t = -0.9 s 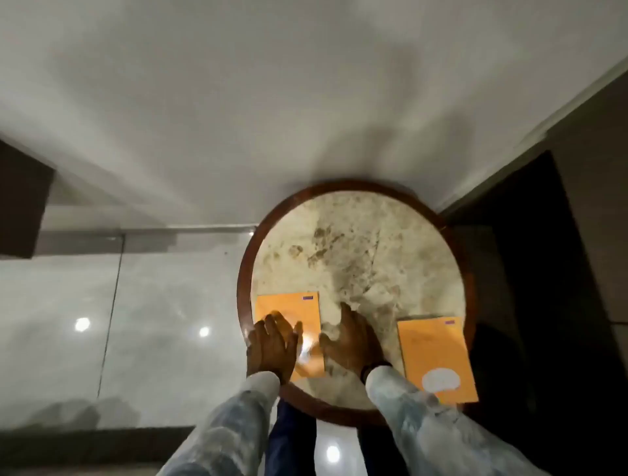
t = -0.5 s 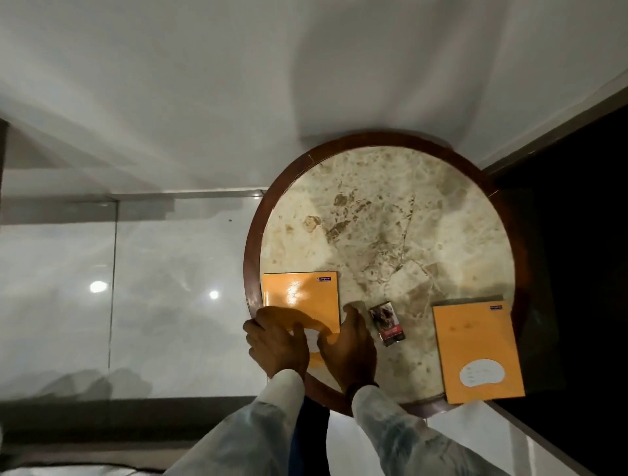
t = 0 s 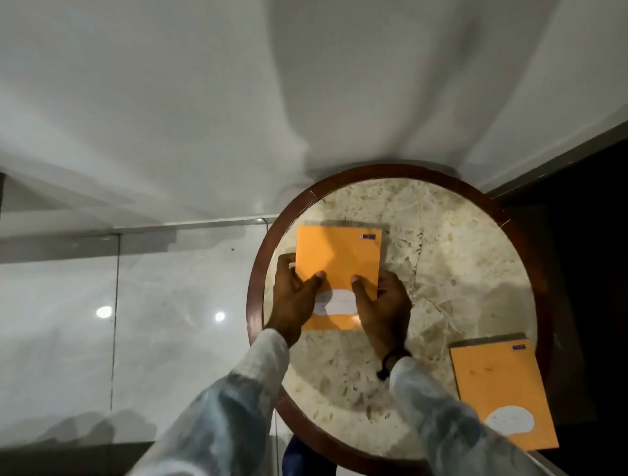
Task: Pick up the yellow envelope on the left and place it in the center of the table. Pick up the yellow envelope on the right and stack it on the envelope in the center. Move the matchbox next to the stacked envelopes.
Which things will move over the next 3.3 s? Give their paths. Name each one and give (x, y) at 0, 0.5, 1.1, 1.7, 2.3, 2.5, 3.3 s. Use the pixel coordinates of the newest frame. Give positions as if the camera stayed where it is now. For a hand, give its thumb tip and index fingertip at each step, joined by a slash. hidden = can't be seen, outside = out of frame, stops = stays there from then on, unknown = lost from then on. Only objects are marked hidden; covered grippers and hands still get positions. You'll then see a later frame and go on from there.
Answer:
yellow envelope with white label: (339, 277) (371, 236) (371, 236) (377, 229) (382, 220) (389, 219) hidden
yellow envelope with white label and smudges: (503, 396) (503, 396) (514, 398) (380, 240) (379, 231) (387, 231) (365, 239)
left hand: (321, 273)/(307, 261) (365, 265)/(342, 254) (500, 403)/(471, 391) (359, 237)/(340, 234) (360, 231)/(346, 218) (360, 238)/(341, 227) (389, 249)/(366, 213)
right hand: (355, 282)/(364, 279) (426, 270)/(439, 261) (524, 411)/(545, 397) (404, 257)/(415, 253) (396, 226)/(405, 215) (401, 238)/(418, 231) (394, 318)/(411, 297)

